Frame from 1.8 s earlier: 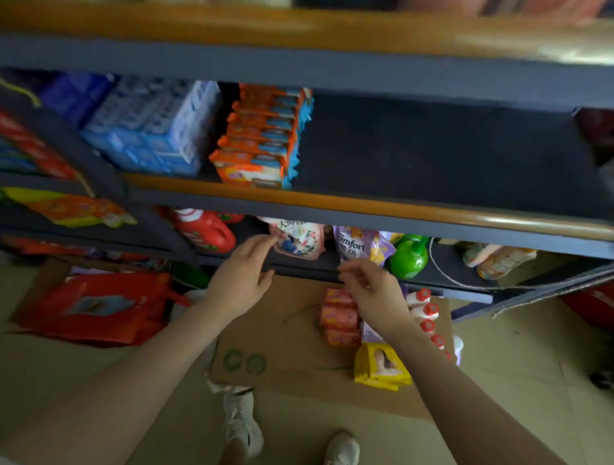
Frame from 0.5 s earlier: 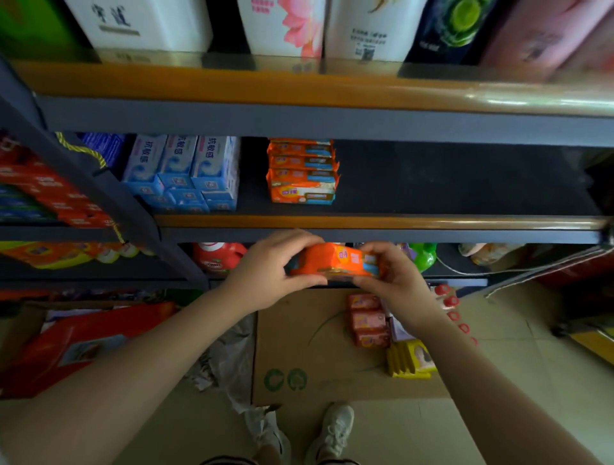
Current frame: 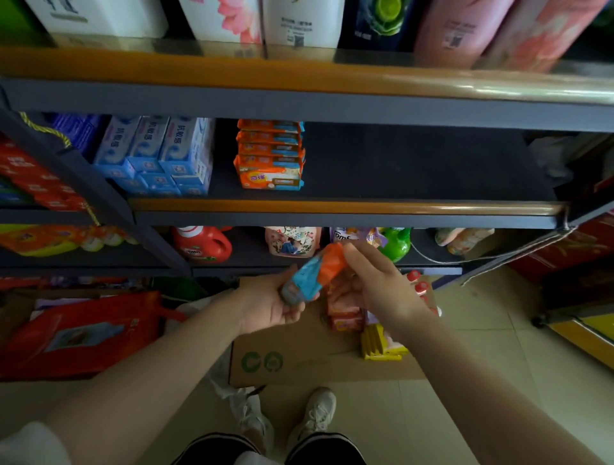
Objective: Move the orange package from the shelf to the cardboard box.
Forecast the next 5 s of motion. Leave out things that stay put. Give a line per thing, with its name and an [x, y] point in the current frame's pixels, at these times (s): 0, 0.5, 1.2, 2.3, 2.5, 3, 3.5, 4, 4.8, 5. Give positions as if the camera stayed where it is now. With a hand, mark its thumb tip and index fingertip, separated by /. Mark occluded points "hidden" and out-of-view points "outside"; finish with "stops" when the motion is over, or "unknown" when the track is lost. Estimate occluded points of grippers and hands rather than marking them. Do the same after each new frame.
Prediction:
orange and blue soap package: [315, 273] [343, 317] [335, 331] [340, 337] stops
orange and blue soap package: [270, 174] [270, 174] [270, 174] [270, 174] [264, 172] [298, 180] [286, 226] [313, 258] [349, 341] [340, 356]
left hand: [298, 271]/[315, 285] [337, 304]/[327, 296] [291, 302]/[296, 297] [251, 220]/[258, 209] [238, 195]/[242, 177] [262, 158]/[274, 157] [272, 214]/[284, 216] [302, 247]/[307, 267] [338, 344]/[339, 323] [327, 351]/[326, 345]
right hand: [343, 245]/[331, 246] [350, 315]/[348, 303] [345, 327]/[339, 316] [287, 177]/[287, 152] [283, 180]/[284, 151] [300, 186]/[314, 173] [279, 228]/[304, 208] [319, 237]/[325, 224] [353, 345]/[356, 322] [344, 368]/[348, 348]

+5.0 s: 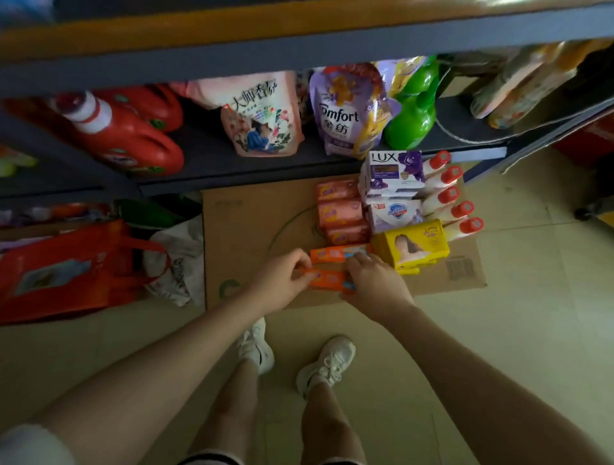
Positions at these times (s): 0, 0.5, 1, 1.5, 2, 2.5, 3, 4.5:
orange and blue soap package: [335, 279] [331, 270] [326, 264] stops
orange and blue soap package: outside outside outside outside outside [288, 96] [349, 178] [233, 231]
orange and blue soap package: outside outside outside outside outside [116, 26] [164, 114] [110, 210]
left hand: [316, 275]/[313, 267] [256, 255]/[263, 253] [61, 35]/[74, 19] outside outside [165, 52]/[161, 48] [197, 182]/[177, 107] [176, 156]/[183, 195]
right hand: [342, 292]/[347, 268] [351, 274]/[346, 266] outside outside outside [290, 92]/[297, 79] [316, 221]/[334, 152] [249, 160]/[223, 213]

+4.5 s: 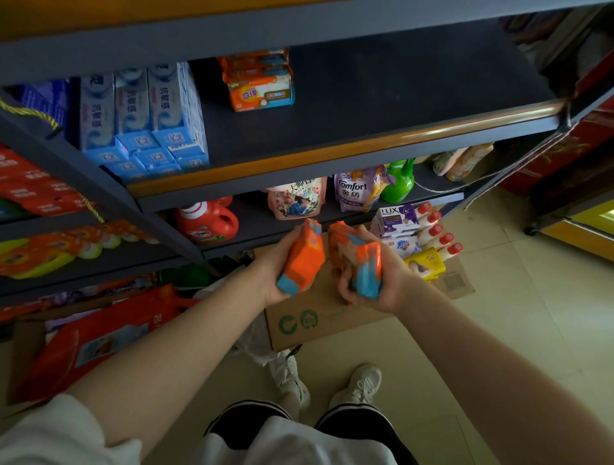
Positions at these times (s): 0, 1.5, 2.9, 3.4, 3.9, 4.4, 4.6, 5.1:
orange and blue soap package: [358, 261] [387, 314] [373, 318] [359, 306] [368, 306] stops
orange and blue soap package: [302, 258] [357, 320] [363, 305] [348, 293] [353, 295] stops
left hand: [305, 229]/[317, 248] [365, 320]/[351, 308] [349, 308]/[337, 298] [349, 312]/[332, 287] [322, 259]/[308, 234] [238, 194]/[233, 160] [242, 195]/[233, 168] [223, 87]/[235, 63]
right hand: [351, 227]/[340, 254] [396, 314]/[385, 309] [377, 310]/[369, 286] [361, 300]/[353, 281] [365, 254]/[358, 231] [278, 113]/[263, 84] [264, 102]/[249, 63] [293, 90]/[286, 66]

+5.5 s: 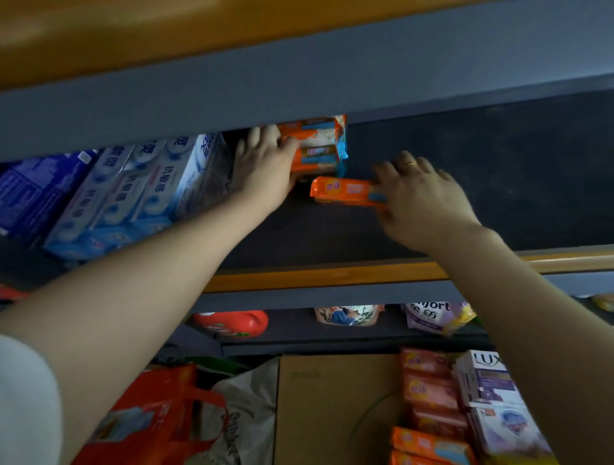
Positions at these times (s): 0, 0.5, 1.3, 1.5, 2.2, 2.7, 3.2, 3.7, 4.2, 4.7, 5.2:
orange and blue soap package: [349, 192] [390, 249] outside outside outside outside outside outside outside [398, 384] [357, 387]
orange and blue soap package: [309, 160] [311, 207] outside outside outside outside outside outside [309, 458] [371, 402] [356, 406]
left hand: [290, 172]/[289, 139] [293, 236]/[282, 190] outside/[324, 441] outside/[321, 419] outside outside outside [292, 441]/outside outside/[307, 418] [368, 417]/[370, 371] [321, 416]/[314, 363]
right hand: [377, 200]/[374, 157] [439, 252]/[422, 214] [433, 445]/[376, 431] outside/[337, 449] outside outside outside outside outside [400, 416]/[407, 356] [370, 394]/[348, 350]

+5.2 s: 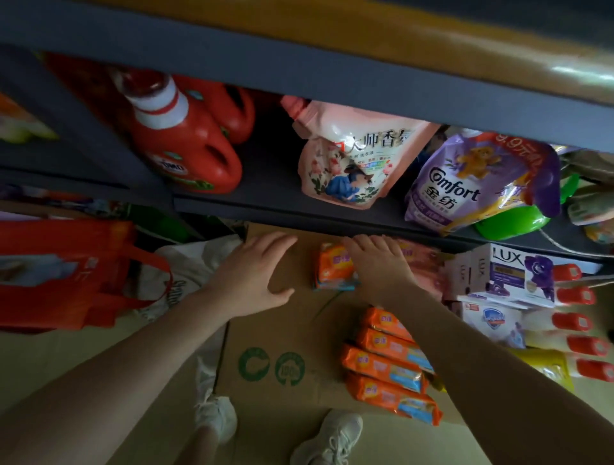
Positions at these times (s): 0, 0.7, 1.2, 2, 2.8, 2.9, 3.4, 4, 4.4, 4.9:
orange and blue soap package: outside outside outside outside [325, 244] [298, 276] [276, 317] [301, 324] [270, 339] [242, 366]
orange and blue soap package: hidden outside outside outside [447, 256] [408, 291] [469, 341] [466, 378] [400, 348] [375, 409]
left hand: [300, 286]/[300, 230] [316, 85]/outside [325, 30]/outside [323, 34]/outside [317, 175]/[339, 178] [292, 225]/[317, 221] [290, 255]/[290, 239] [309, 269]/[331, 258] [325, 357]/[308, 262] [303, 326]/[286, 271]
right hand: [353, 275]/[340, 226] [414, 100]/[385, 86] outside outside [460, 158]/[364, 171] [390, 234]/[346, 213] [499, 286]/[394, 273] [487, 354]/[371, 294] [354, 375]/[396, 288] [340, 362]/[372, 309]

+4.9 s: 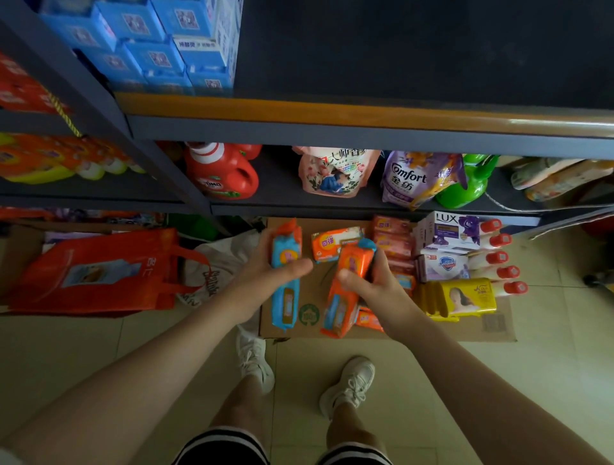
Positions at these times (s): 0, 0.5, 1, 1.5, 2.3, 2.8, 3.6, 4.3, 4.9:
orange and blue soap package: [286, 275] [289, 285] [291, 287] [329, 284] [317, 277] [304, 271] [304, 258] stops
orange and blue soap package: [346, 289] [352, 298] [367, 278] [374, 265] [333, 266] [319, 269] [333, 274] stops
orange and blue soap package: outside outside outside outside outside outside outside outside [336, 1]
left hand: [311, 259]/[299, 235] [300, 257]/[308, 271] [295, 273]/[287, 264] [317, 288]/[327, 274] [310, 290]/[301, 282] [313, 288]/[305, 263] [287, 161]/[271, 97] [289, 77]/[268, 64] [287, 84]/[268, 62]
right hand: [330, 274]/[347, 252] [353, 251]/[326, 277] [384, 251]/[342, 260] [370, 255]/[366, 251] [330, 269]/[323, 250] [328, 268]/[324, 253] [364, 90]/[348, 88] outside outside/[361, 12]

